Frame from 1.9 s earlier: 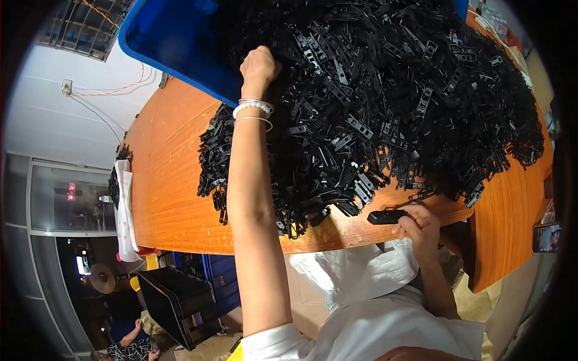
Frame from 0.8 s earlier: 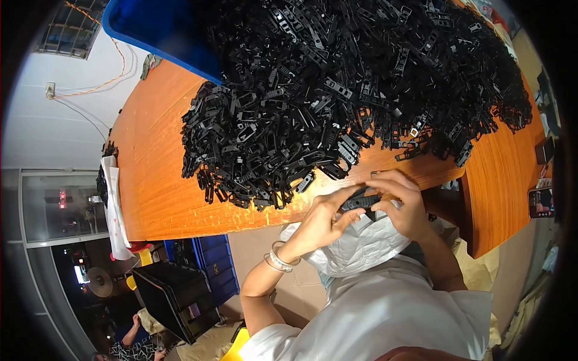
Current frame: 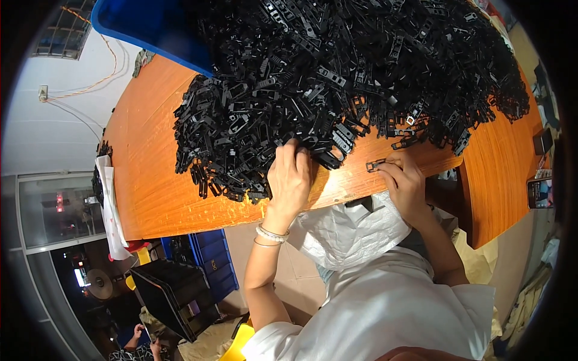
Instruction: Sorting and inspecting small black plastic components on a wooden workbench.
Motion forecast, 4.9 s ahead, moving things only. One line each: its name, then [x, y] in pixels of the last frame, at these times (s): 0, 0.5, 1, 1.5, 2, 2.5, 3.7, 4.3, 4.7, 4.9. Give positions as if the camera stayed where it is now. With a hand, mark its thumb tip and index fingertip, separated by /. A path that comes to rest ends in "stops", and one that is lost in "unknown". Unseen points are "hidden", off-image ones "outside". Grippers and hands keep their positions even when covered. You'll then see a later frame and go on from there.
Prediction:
black plastic clip frame: [377, 165] [357, 171] [359, 175] [395, 153] [395, 155] [398, 144] [384, 155] [370, 176] [370, 168] [372, 181]
left hand: [306, 158]/[303, 148] [349, 184]/[332, 168] [353, 187]/[344, 167] [364, 137]/[364, 130] [350, 113]/[349, 109] [372, 133]/[378, 132] [285, 51]/[280, 51] [243, 9]/[242, 21] [348, 146]/[352, 141] [368, 190]/[361, 155]
right hand: [384, 172]/[384, 166] [369, 181]/[367, 173] [371, 183]/[366, 175] [397, 168]/[394, 158] [401, 164]/[400, 159] [410, 151]/[406, 145] [400, 160]/[392, 150] [383, 182]/[377, 171] [386, 176]/[383, 159] [386, 186]/[385, 169]

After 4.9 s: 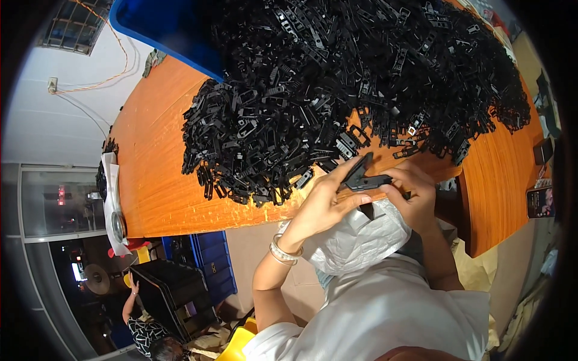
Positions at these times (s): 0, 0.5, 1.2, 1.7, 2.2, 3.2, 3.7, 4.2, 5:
black plastic clip frame: [370, 182] [363, 193] [356, 218] hidden hidden hidden hidden hidden hidden
black plastic clip frame: hidden hidden hidden [380, 167] [367, 176] [379, 167] [374, 157] [375, 164] [382, 175]
small black plastic buckle piece: hidden hidden hidden [304, 178] [343, 182] hidden hidden hidden hidden
left hand: [367, 192]/[361, 159] [365, 201]/[362, 176] [295, 164]/[290, 155] [318, 172]/[309, 174] [345, 192]/[336, 174] [242, 34]/[243, 33] [264, 13]/[257, 21] [302, 29]/[285, 25] [346, 153]/[350, 148]
right hand: [384, 189]/[384, 172] [378, 190]/[372, 170] [381, 200]/[377, 193] [389, 162]/[387, 155] [376, 183]/[378, 176] [392, 169]/[391, 171] [386, 163]/[385, 161] [384, 170]/[386, 167] [394, 177]/[392, 172]

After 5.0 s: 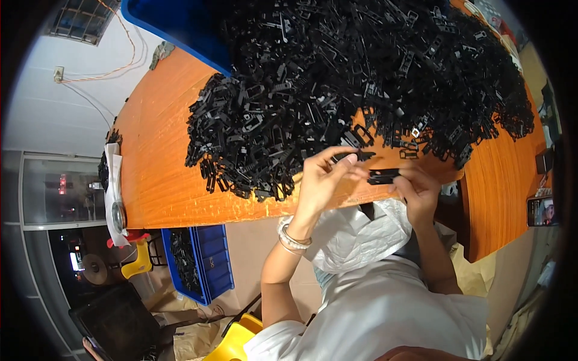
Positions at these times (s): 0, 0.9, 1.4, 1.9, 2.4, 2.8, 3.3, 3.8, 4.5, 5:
black plastic clip frame: [384, 176] [362, 189] [380, 162] [377, 168] [381, 169] [377, 177] [365, 206] [367, 197] [369, 201] [363, 208]
long black plastic cover piece: hidden hidden hidden hidden [303, 58] [374, 161] [347, 174] [369, 183] [361, 184] [360, 202]
left hand: [351, 152]/[354, 147] [370, 190]/[370, 193] [356, 129]/[350, 127] [274, 22]/[271, 21] [293, 42]/[297, 42] [369, 174]/[371, 164] [345, 186]/[350, 164] [357, 208]/[366, 173] [354, 198]/[357, 182] [363, 219]/[360, 195]
right hand: [396, 178]/[394, 173] [376, 192]/[375, 182] [395, 168]/[390, 167] [389, 174]/[390, 173] [393, 174]/[393, 170] [385, 183]/[388, 173] [380, 205]/[381, 200] [382, 199]/[383, 196] [381, 204]/[384, 197] [380, 208]/[376, 192]

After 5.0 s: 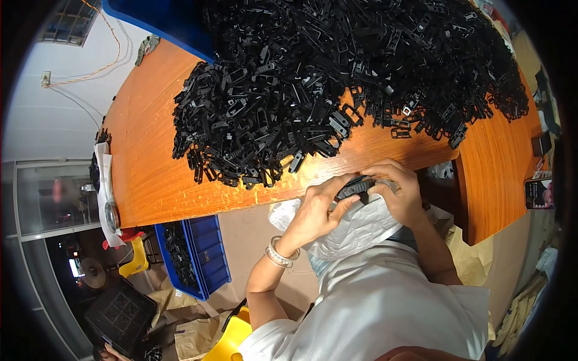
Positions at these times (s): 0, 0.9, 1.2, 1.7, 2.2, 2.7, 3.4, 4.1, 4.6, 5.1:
black plastic clip frame: [401, 134] [403, 135] [405, 132] [391, 146] [371, 180] [373, 169] [396, 143] [390, 142] [388, 143] [383, 116]
small black plastic buckle piece: hidden hidden [350, 102] [350, 138] [370, 187] hidden hidden hidden hidden hidden
left hand: [357, 200]/[352, 174] [359, 113]/[357, 109] [350, 106]/[346, 101] [357, 149]/[358, 130] [362, 168]/[381, 165] [374, 158]/[372, 150] [220, 30]/[224, 31] outside outside [359, 113]/[367, 111]
right hand: [374, 188]/[369, 170] [412, 128]/[411, 121] [412, 140]/[414, 136] [400, 154]/[401, 148] [386, 177]/[381, 176] [382, 182]/[381, 160] [410, 146]/[406, 144] [398, 143]/[401, 139] [401, 142]/[404, 138] [401, 113]/[399, 114]

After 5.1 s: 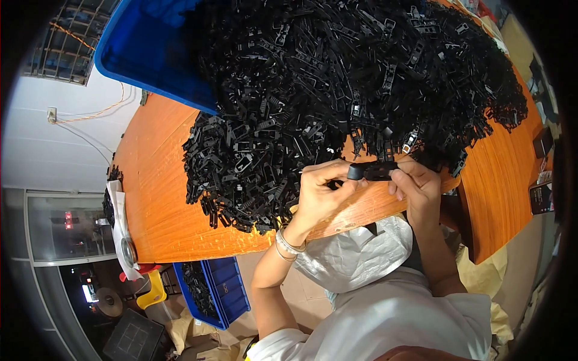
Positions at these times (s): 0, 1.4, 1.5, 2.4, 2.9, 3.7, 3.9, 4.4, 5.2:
black plastic clip frame: [379, 171] [371, 180] [372, 180] [362, 207] [362, 222] hidden hidden hidden hidden
long black plastic cover piece: hidden hidden hidden [355, 196] [359, 217] hidden hidden hidden hidden
left hand: [355, 178]/[362, 176] [247, 55]/[247, 46] [248, 58]/[246, 50] [357, 220]/[352, 194] [363, 235]/[362, 212] [339, 217]/[336, 208] [353, 199]/[351, 183] [352, 206]/[353, 190] [424, 252]/[431, 241]
right hand: [394, 173]/[392, 175] [386, 183]/[382, 176] [385, 184]/[382, 176] [378, 210]/[376, 191] [379, 222]/[374, 206] [375, 199]/[372, 185] [362, 186]/[355, 168] [378, 202]/[374, 187] [431, 220]/[425, 227]

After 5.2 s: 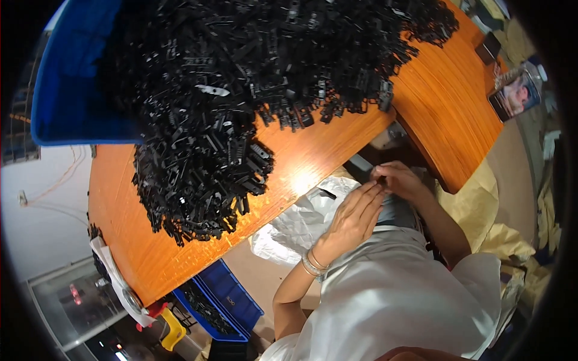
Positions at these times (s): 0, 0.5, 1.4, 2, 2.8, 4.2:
black plastic clip frame: hidden hidden hidden hidden [330, 169] [300, 191]
left hand: [378, 208]/[381, 193] [363, 194]/[365, 188] [320, 201]/[318, 192] [328, 167]/[324, 161] [254, 181]/[250, 181] [297, 192]/[296, 179]
right hand: [381, 168]/[376, 178] [419, 166]/[415, 169] [393, 101]/[390, 86] [349, 134]/[344, 125] [336, 163]/[338, 166] [316, 193]/[307, 187]

